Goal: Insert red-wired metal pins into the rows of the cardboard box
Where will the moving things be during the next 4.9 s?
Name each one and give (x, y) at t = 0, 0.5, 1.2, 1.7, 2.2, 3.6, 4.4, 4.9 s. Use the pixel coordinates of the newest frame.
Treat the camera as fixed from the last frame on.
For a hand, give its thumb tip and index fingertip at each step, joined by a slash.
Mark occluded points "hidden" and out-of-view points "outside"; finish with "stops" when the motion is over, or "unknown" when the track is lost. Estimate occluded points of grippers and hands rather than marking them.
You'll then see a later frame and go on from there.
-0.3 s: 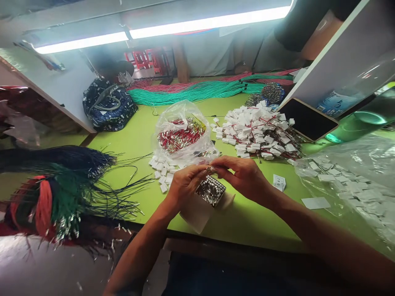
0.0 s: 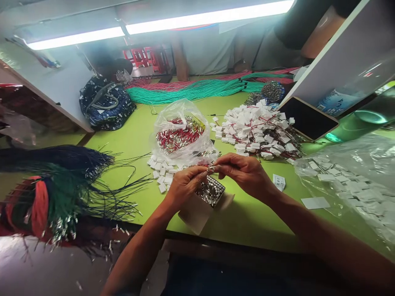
red wire with metal ends: (209, 168) (210, 172) (208, 173) (206, 166) (201, 162) hidden hidden hidden
red wire with metal ends: hidden hidden hidden hidden hidden (186, 148) (203, 172) (203, 175)
left hand: (207, 173)/(213, 173) (209, 176)/(213, 177) (206, 179)/(209, 179) (197, 173)/(201, 169) (192, 170)/(193, 166) (188, 150)/(192, 149) (199, 176)/(205, 178) (202, 178)/(206, 178)
right hand: (216, 168)/(213, 168) (216, 171)/(213, 176) (213, 175)/(209, 178) (214, 163)/(215, 165) (210, 160)/(212, 160) (214, 186)/(213, 194) (210, 173)/(207, 172) (209, 175)/(207, 176)

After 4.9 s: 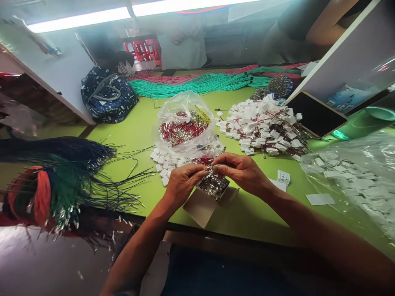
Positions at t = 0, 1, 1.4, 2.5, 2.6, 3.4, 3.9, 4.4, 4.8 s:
red wire with metal ends: hidden hidden hidden hidden (182, 123) (209, 150) (200, 155) (196, 158) (199, 159)
left hand: (207, 171)/(210, 171) (204, 176)/(206, 175) (206, 173)/(206, 163) (183, 128)/(183, 130) (181, 126)/(184, 129) (204, 158)/(202, 155) (208, 170)/(208, 171) (194, 154)/(193, 153) (198, 156)/(197, 156)
right hand: (214, 167)/(212, 169) (212, 174)/(213, 178) (217, 164)/(214, 167) (212, 188)/(210, 193) (212, 188)/(209, 193) (221, 148)/(214, 147) (203, 157)/(198, 155) (206, 162)/(202, 158) (207, 160)/(204, 161)

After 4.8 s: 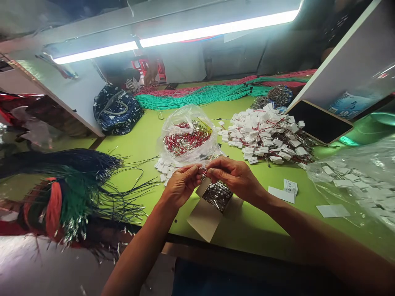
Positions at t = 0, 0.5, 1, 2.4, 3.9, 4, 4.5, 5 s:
red wire with metal ends: (202, 170) (204, 170) (204, 161) hidden hidden hidden hidden hidden
red wire with metal ends: hidden hidden hidden (185, 144) (205, 162) stops
left hand: (201, 167)/(200, 166) (203, 170)/(202, 168) (177, 156)/(177, 147) (187, 143)/(186, 140) (209, 161)/(207, 163) (210, 161)/(207, 163) (212, 162)/(208, 164) (210, 164)/(212, 163)
right hand: (210, 171)/(207, 171) (209, 173)/(207, 177) (226, 166)/(225, 168) (219, 197)/(215, 202) (218, 165)/(218, 165) (218, 164)/(218, 166) (217, 168)/(216, 171) (218, 168)/(220, 172)

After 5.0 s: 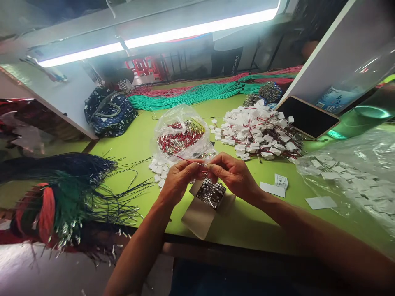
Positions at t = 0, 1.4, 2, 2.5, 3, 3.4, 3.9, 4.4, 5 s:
red wire with metal ends: (193, 161) (202, 156) hidden hidden hidden hidden hidden hidden hidden
red wire with metal ends: hidden hidden hidden (184, 147) (187, 158) (186, 162) (187, 161) (187, 162) (190, 164)
left hand: (199, 164)/(202, 162) (183, 154)/(188, 155) (185, 138)/(186, 140) (185, 142)/(182, 146) (191, 159)/(189, 155) (191, 160)/(186, 162) (193, 163)/(187, 161) stops
right hand: (207, 167)/(209, 170) (218, 160)/(218, 160) (211, 191)/(215, 198) (209, 196)/(208, 201) (210, 196)/(209, 200) (209, 195)/(208, 199) (204, 193)/(201, 195) (203, 193)/(201, 196) (205, 174)/(197, 173)

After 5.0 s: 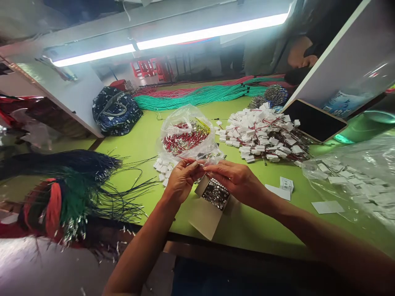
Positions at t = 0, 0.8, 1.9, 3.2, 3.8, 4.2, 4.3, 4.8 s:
left hand: (201, 161)/(193, 162) (203, 164)/(196, 165) (201, 162)/(199, 161) (188, 146)/(189, 147) (198, 151)/(190, 153) (200, 159)/(192, 160) (200, 160)/(193, 160) (202, 163)/(196, 163)
right hand: (211, 174)/(203, 173) (213, 170)/(209, 172) (207, 167)/(206, 168) (211, 191)/(209, 195) (211, 170)/(209, 169) stops

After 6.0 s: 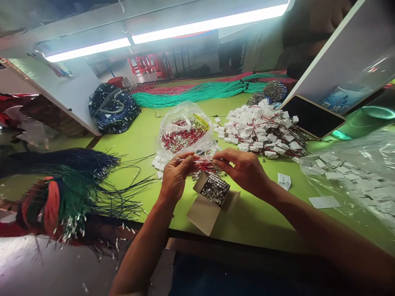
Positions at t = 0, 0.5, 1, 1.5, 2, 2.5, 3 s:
red wire with metal ends: hidden hidden hidden (179, 133) (202, 147) (204, 150) (206, 156)
left hand: (196, 158)/(194, 157) (181, 153)/(180, 150) (182, 152)/(185, 151) (179, 135)/(180, 136) (196, 152)/(199, 146) (197, 155)/(200, 152) (208, 168)/(210, 167)
right hand: (214, 162)/(210, 164) (218, 161)/(218, 162) (209, 189)/(209, 192) (212, 190)/(212, 195) (213, 155)/(207, 149) (220, 150)/(214, 142) (212, 147)/(205, 144)

